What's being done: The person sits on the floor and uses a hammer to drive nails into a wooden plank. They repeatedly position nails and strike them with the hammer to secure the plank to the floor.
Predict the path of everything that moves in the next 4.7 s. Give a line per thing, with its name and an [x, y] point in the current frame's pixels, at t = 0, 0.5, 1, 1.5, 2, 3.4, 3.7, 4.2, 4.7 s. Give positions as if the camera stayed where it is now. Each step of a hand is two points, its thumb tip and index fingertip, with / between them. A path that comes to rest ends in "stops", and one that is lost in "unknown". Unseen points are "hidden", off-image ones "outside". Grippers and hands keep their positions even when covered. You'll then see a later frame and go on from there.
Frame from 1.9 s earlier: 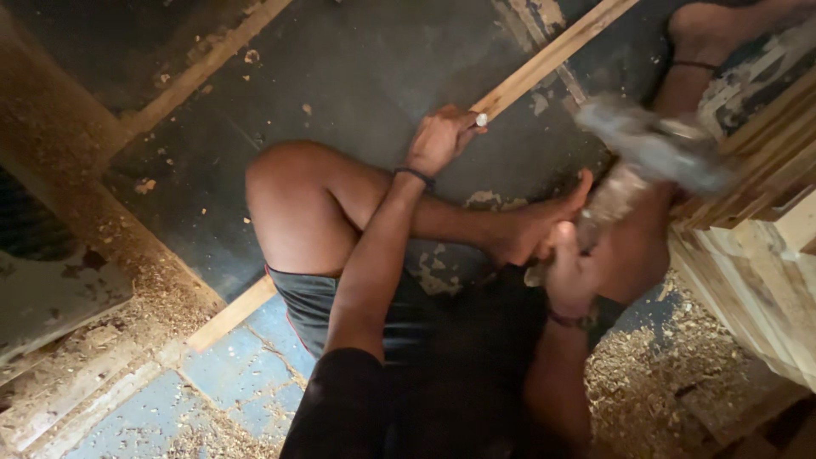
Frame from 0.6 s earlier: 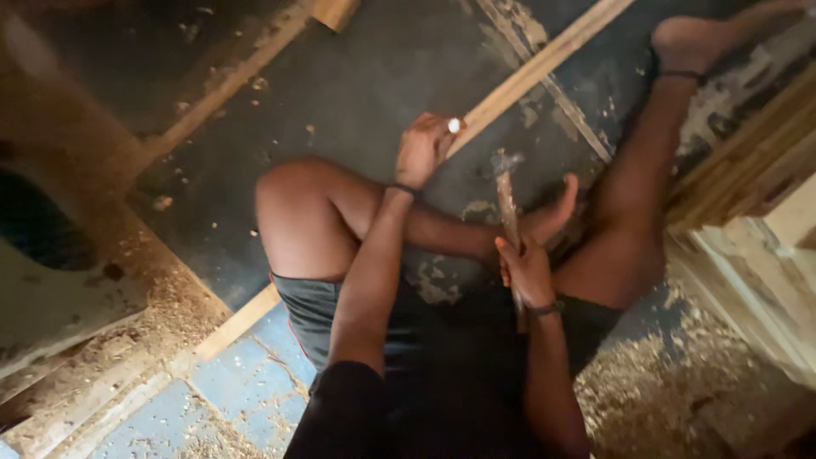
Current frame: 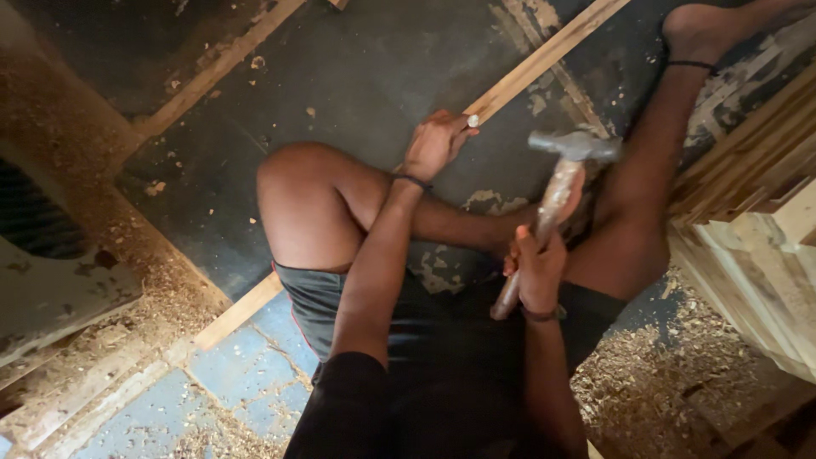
hammer with wooden handle: [552, 207] [730, 260] [526, 194] [673, 224] [515, 174] [505, 172] [552, 182] [673, 202] [541, 179]
round-topped metal chisel: [468, 124] [471, 127] [471, 139] [461, 121] [465, 123] [454, 118] [448, 102] [451, 109] [456, 116]
left hand: [471, 131]/[470, 125] [475, 134]/[473, 128] [468, 137]/[475, 128] [461, 129]/[467, 118] [460, 132]/[461, 129] [460, 126]/[459, 118] [453, 107]/[450, 99] [455, 116]/[449, 111] [459, 119]/[461, 110]
right hand: [521, 227]/[526, 229] [652, 244]/[668, 241] [509, 216]/[522, 213] [583, 212]/[597, 213] [507, 198]/[522, 198] [489, 204]/[507, 202] [513, 203]/[524, 206] [576, 188]/[572, 194] [515, 199]/[529, 204]

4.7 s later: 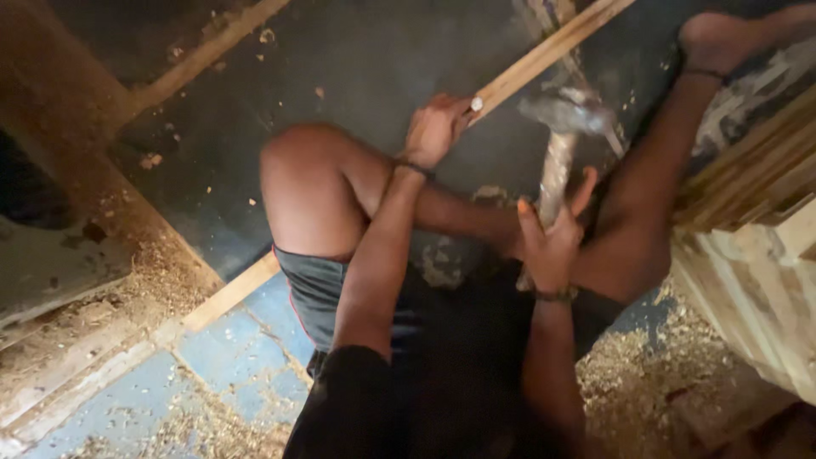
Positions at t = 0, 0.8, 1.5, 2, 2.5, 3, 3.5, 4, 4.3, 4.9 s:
hammer with wooden handle: [555, 179] [672, 223] [615, 224] [666, 216] [545, 197] [616, 209] [523, 172] [516, 226] [513, 227] [509, 235]
round-topped metal chisel: [471, 108] [472, 111] [469, 110] [474, 113] [472, 108] [471, 111] [473, 118] [439, 104] [434, 101] [476, 104]
long narrow wooden plank: [492, 96] [492, 96] [492, 96] [492, 96] [492, 96] [492, 96] [492, 96] [487, 124] [488, 125] [519, 123]
left hand: [474, 111]/[476, 102] [472, 116]/[474, 105] [466, 121]/[474, 109] [468, 119]/[475, 108] [471, 117]/[475, 105] [469, 119]/[474, 109] [472, 125]/[475, 112] [442, 104]/[440, 99] [451, 129]/[428, 102] [482, 138]/[469, 111]
right hand: [526, 197]/[540, 203] [578, 194]/[577, 196] [543, 226]/[542, 239] [569, 199]/[576, 196] [513, 215]/[526, 222] [557, 210]/[560, 218] [514, 196]/[531, 197] [507, 226]/[503, 234] [506, 220]/[497, 232] [501, 234]/[493, 240]

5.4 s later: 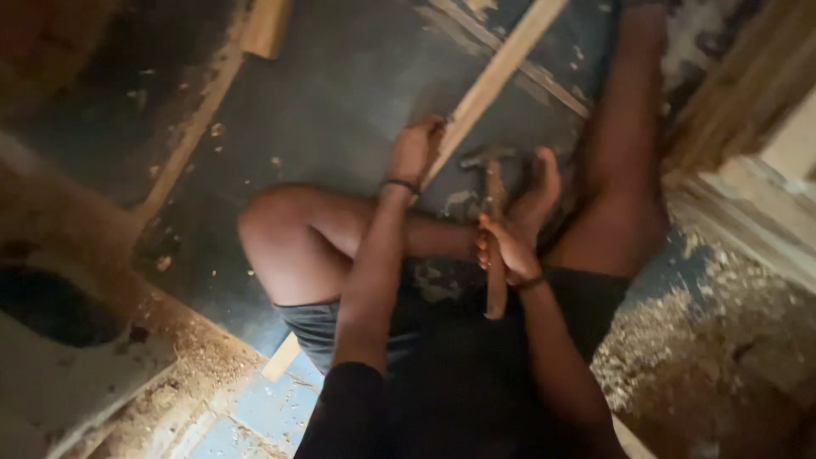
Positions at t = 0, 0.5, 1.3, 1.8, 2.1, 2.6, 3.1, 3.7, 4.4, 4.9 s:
hammer with wooden handle: [495, 214] [495, 215] [495, 219] [542, 200] [537, 193] [559, 178] [644, 184] [508, 170] [637, 197] [499, 166]
round-topped metal chisel: [445, 121] [436, 118] [435, 130] [453, 122] [455, 108] [458, 115] [464, 117] [468, 128] [468, 119] [471, 116]
left hand: [447, 128]/[445, 120] [442, 127]/[442, 120] [446, 134]/[448, 126] [457, 122]/[456, 111] [457, 117]/[460, 105] [461, 121]/[460, 114] [468, 123]/[466, 115] [470, 131]/[469, 126] [473, 123]/[472, 117] [467, 129]/[474, 117]
right hand: [485, 217]/[482, 226] [487, 214]/[480, 225] [480, 221]/[481, 226] [504, 235]/[515, 220] [510, 221]/[519, 217] [513, 210]/[530, 197] [558, 199]/[576, 190] [502, 190]/[525, 152] [569, 203]/[576, 193] [503, 192]/[529, 162]

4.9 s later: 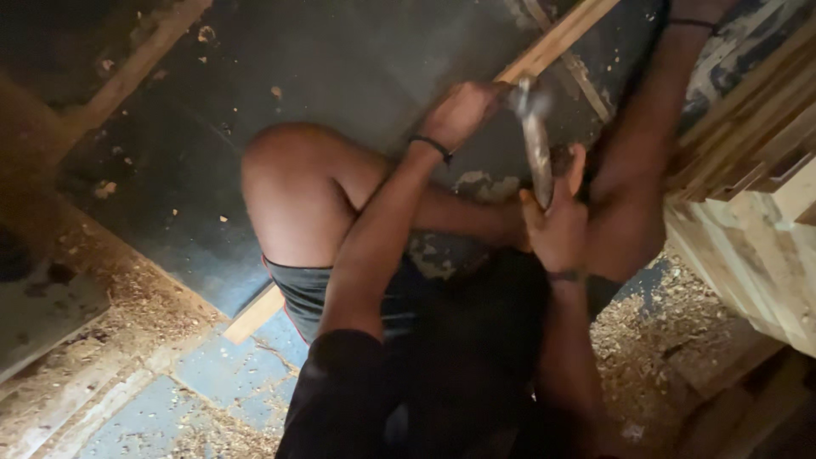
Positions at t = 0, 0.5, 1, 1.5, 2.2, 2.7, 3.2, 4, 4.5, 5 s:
hammer with wooden handle: [538, 159] [654, 201] [733, 245] [560, 183] [688, 226] [585, 174] [718, 234] [633, 241] [701, 229] [564, 188]
right hand: [536, 188]/[571, 164] [581, 211]/[596, 207] [640, 218]/[651, 217] [523, 216]/[529, 209] [602, 208]/[600, 212] [542, 199]/[552, 197] [626, 222]/[625, 221] [563, 234]/[569, 235] [608, 217]/[624, 206] [528, 215]/[533, 213]

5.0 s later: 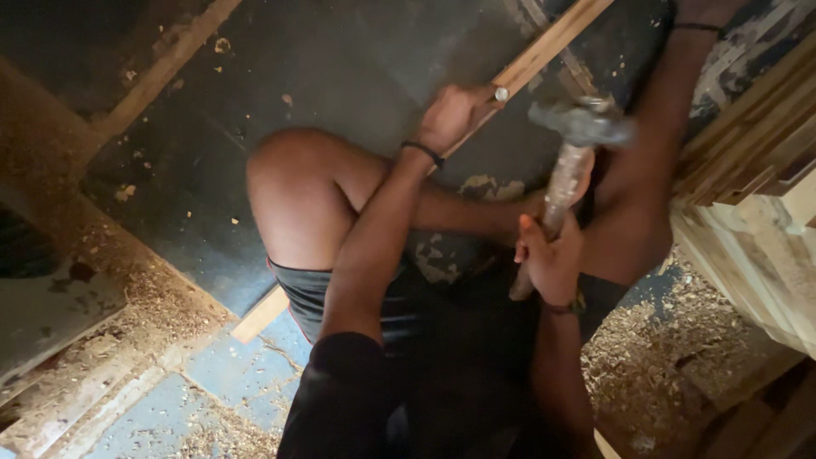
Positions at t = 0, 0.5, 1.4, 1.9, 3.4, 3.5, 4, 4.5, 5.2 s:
hammer with wooden handle: [562, 189] [686, 263] [645, 198] [731, 255] [497, 202] [498, 201] [503, 198] [517, 199] [676, 216]
round-topped metal chisel: [495, 97] [492, 94] [484, 88] [489, 91] [471, 86] [471, 84] [476, 76] [476, 81] [480, 83]
left hand: [488, 103]/[498, 89] [492, 101]/[493, 91] [487, 93]/[490, 80] [488, 96]/[493, 81] [481, 96]/[478, 85] [480, 94]/[476, 85] [481, 86]/[479, 71] [478, 91]/[484, 75] [481, 92]/[483, 79]
right hand: [526, 216]/[531, 214] [585, 240]/[595, 233] [579, 215]/[587, 210] [689, 228]/[694, 233] [492, 195]/[481, 205] [494, 196]/[480, 205] [493, 197]/[486, 198] [494, 208]/[498, 207] [575, 215]/[601, 200]

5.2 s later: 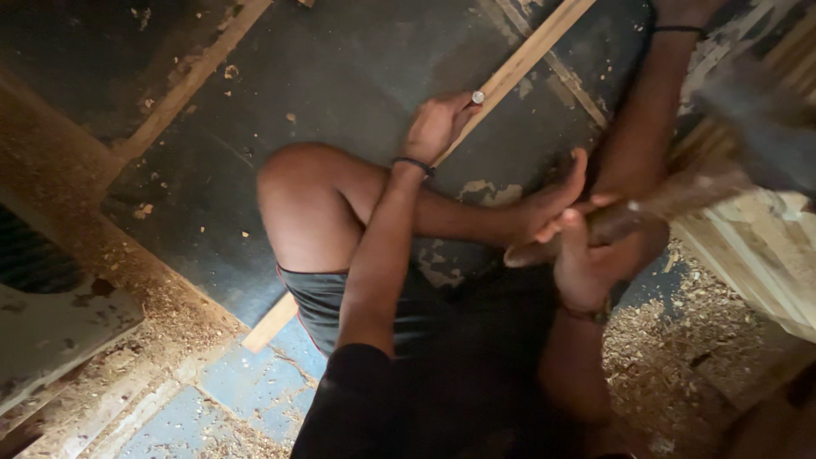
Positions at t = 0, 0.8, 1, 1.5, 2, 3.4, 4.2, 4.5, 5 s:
hammer with wooden handle: [663, 204] [540, 184] [578, 185] [652, 186] [562, 190] [597, 186] [528, 190] [557, 205] [698, 245]
round-topped metal chisel: [473, 101] [471, 98] [469, 100] [475, 105] [475, 106] [478, 110] [481, 120] [473, 110] [475, 112]
right hand: [568, 211]/[591, 195] [513, 217]/[526, 210] [530, 219]/[544, 205] [558, 201]/[561, 201] [528, 220]/[539, 218] [546, 213]/[557, 206] [508, 216]/[517, 207] [527, 235]/[534, 236] [592, 238]/[601, 233]

